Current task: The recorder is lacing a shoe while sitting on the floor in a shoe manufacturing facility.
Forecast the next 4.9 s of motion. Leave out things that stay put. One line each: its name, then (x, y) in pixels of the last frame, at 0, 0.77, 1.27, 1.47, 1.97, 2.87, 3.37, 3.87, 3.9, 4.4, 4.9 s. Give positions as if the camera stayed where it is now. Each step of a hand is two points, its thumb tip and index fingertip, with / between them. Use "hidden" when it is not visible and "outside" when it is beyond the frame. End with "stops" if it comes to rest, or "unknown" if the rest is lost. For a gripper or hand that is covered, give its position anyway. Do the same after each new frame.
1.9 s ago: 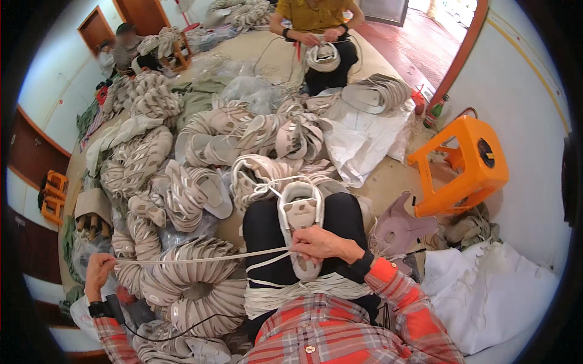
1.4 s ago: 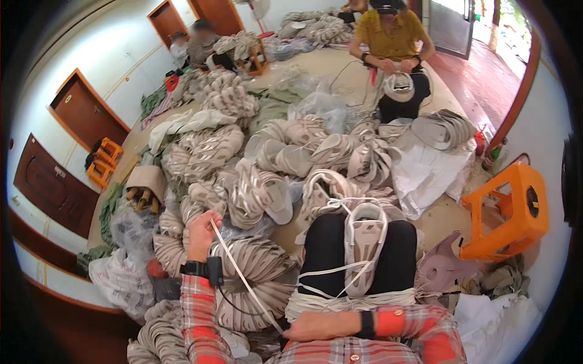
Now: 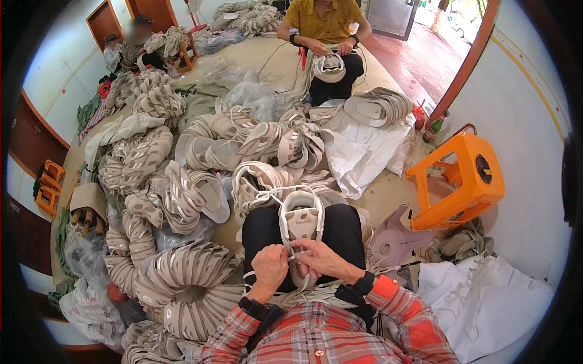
beige and white sneaker upper: (302, 235) (303, 238) (307, 237) (306, 237) (305, 235) (301, 238) (298, 237) (316, 248) (316, 248) (305, 236) (304, 234)
flat cream shoelace: (291, 258) (281, 261) (369, 242) (367, 245) (316, 246) (305, 247) (217, 241) (372, 261) (385, 234) (320, 240) (306, 244)
left hand: (285, 251)/(283, 252) (255, 288)/(260, 287) (288, 258)/(291, 244) (295, 253)/(299, 239) (304, 250)/(306, 243) (290, 234)/(287, 231) (54, 234)/(52, 221) (219, 159)/(224, 142) (256, 176)/(260, 163) (301, 214)/(304, 211) (303, 218)/(306, 214)
right hand: (298, 255)/(290, 248) (345, 206)/(345, 206) (490, 214)/(490, 214) (479, 220)/(479, 219) (328, 248)/(328, 245) (324, 248)/(327, 245) (330, 240)/(325, 236) (459, 74)/(420, 44) (519, 74)/(486, 34) (354, 234)/(353, 229) (313, 236)/(314, 235)

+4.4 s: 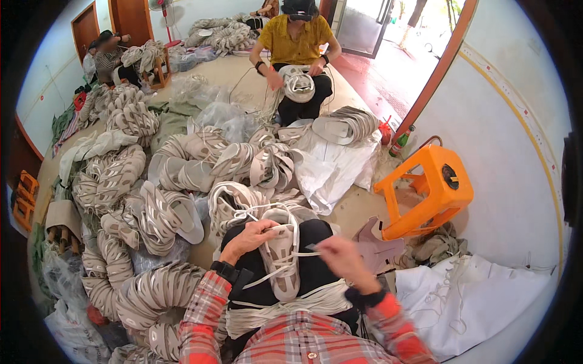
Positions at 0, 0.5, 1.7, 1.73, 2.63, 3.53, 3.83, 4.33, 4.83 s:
flat cream shoelace: (296, 255) (283, 260) (276, 257) (275, 257) (234, 261) (264, 275) (266, 264) (269, 264) (258, 261)
left hand: (275, 232)/(278, 228) (277, 236)/(280, 232) (278, 257)/(273, 248) (279, 257)/(274, 248) (151, 265)/(152, 264) (256, 260)/(256, 263) (262, 258)/(257, 261) (262, 258)/(258, 262) (236, 283)/(242, 279)
right hand: (328, 247)/(327, 242) (288, 252)/(289, 251) (282, 298)/(279, 289) (294, 279)/(293, 269) (290, 246)/(292, 242) (263, 293)/(260, 290) (276, 253)/(273, 249) (273, 253)/(268, 254) (302, 213)/(300, 215)

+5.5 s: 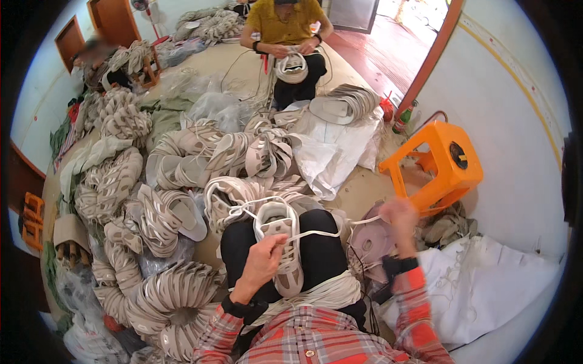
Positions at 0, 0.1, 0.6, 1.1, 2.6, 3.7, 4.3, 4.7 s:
flat cream shoelace: (317, 233) (308, 235) (298, 237) (290, 247) (204, 248) (268, 271) (270, 269) (266, 242)
left hand: (281, 245)/(284, 237) (291, 245)/(293, 237) (289, 240)/(292, 236) (272, 240)/(272, 231) (97, 247)/(103, 243) (260, 246)/(256, 239) (263, 243)/(254, 235) (239, 257)/(245, 254)
right hand: (392, 201)/(389, 204) (335, 230)/(333, 229) (306, 240)/(305, 236) (303, 246)/(302, 241) (269, 250)/(265, 244) (281, 241)/(276, 235) (274, 240)/(272, 236) (308, 197)/(313, 196)

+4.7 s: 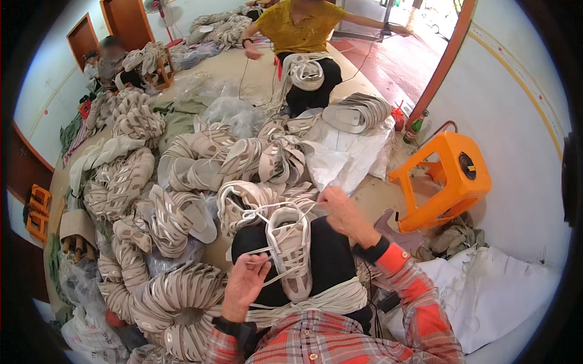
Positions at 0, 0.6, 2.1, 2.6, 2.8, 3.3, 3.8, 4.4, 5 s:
flat cream shoelace: (275, 248) (301, 244) (200, 305) (184, 345) (209, 324) (283, 275) (284, 270) (281, 265) (256, 276)
left hand: (248, 262)/(255, 259) (265, 261)/(265, 258) (122, 337)/(123, 339) (102, 318)/(103, 317) (153, 268)/(154, 262) (277, 272)/(275, 273) (280, 271)/(280, 276) (280, 272)/(277, 271) (208, 305)/(212, 291)
right hand: (317, 205)/(322, 205) (360, 193)/(355, 193) (287, 258)/(292, 262) (273, 346)/(268, 344) (269, 345)/(263, 343) (292, 280)/(289, 267) (294, 274)/(286, 267) (288, 270)/(289, 266) (314, 232)/(310, 229)

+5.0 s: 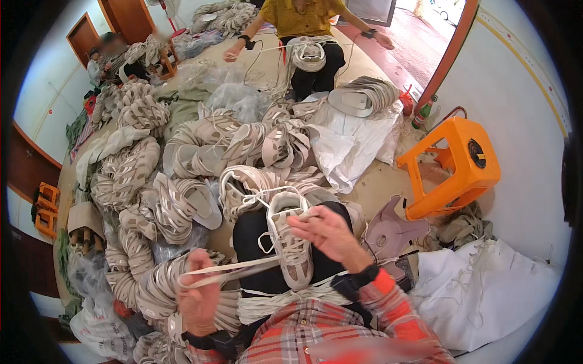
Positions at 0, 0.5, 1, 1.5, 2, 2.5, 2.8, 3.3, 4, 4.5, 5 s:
flat cream shoelace: (251, 264) (362, 235) (381, 237) (307, 250) (299, 251) (300, 245) (295, 249) (249, 241) (201, 283) (278, 268) (278, 259)
left hand: (199, 293)/(204, 278) (268, 277)/(272, 263) (281, 261)/(277, 251) (296, 258)/(294, 245) (295, 255)/(296, 239) (297, 242)/(293, 238) (272, 247)/(270, 242) (149, 252)/(151, 254) (75, 264)/(76, 257) (267, 258)/(270, 256) (269, 252)/(268, 251)
right hand: (313, 217)/(309, 214) (492, 173)/(488, 175) (546, 171)/(545, 176) (330, 243)/(327, 238) (309, 248)/(309, 244) (312, 251)/(311, 245) (315, 254)/(315, 250) (328, 275)/(331, 272) (277, 272)/(276, 265) (291, 253)/(290, 246) (289, 258)/(283, 245)

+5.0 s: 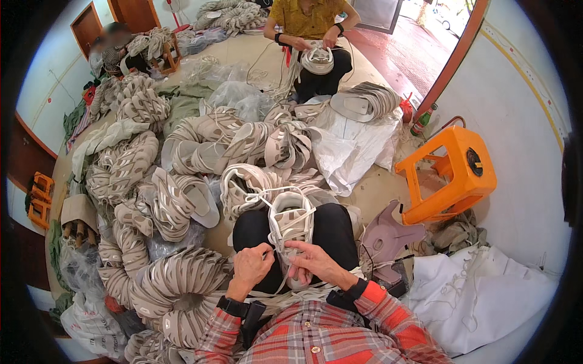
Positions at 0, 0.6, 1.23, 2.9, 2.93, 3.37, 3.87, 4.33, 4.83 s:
flat cream shoelace: (280, 259) (281, 256) (282, 250) (369, 216) (376, 218) (397, 230) (398, 240) (450, 252) (198, 269)
left hand: (271, 251)/(270, 251) (274, 249)/(272, 250) (275, 243)/(274, 243) (273, 264)/(279, 259) (276, 265)/(280, 260) (268, 240)/(274, 234) (250, 223)/(246, 206) (325, 290)/(339, 280) (40, 279)/(40, 267)
right hand: (292, 258)/(285, 245) (291, 262)/(285, 245) (293, 250)/(283, 242) (482, 170)/(481, 170) (493, 170)/(491, 170) (531, 192)/(529, 191) (518, 194)/(514, 191) unknown

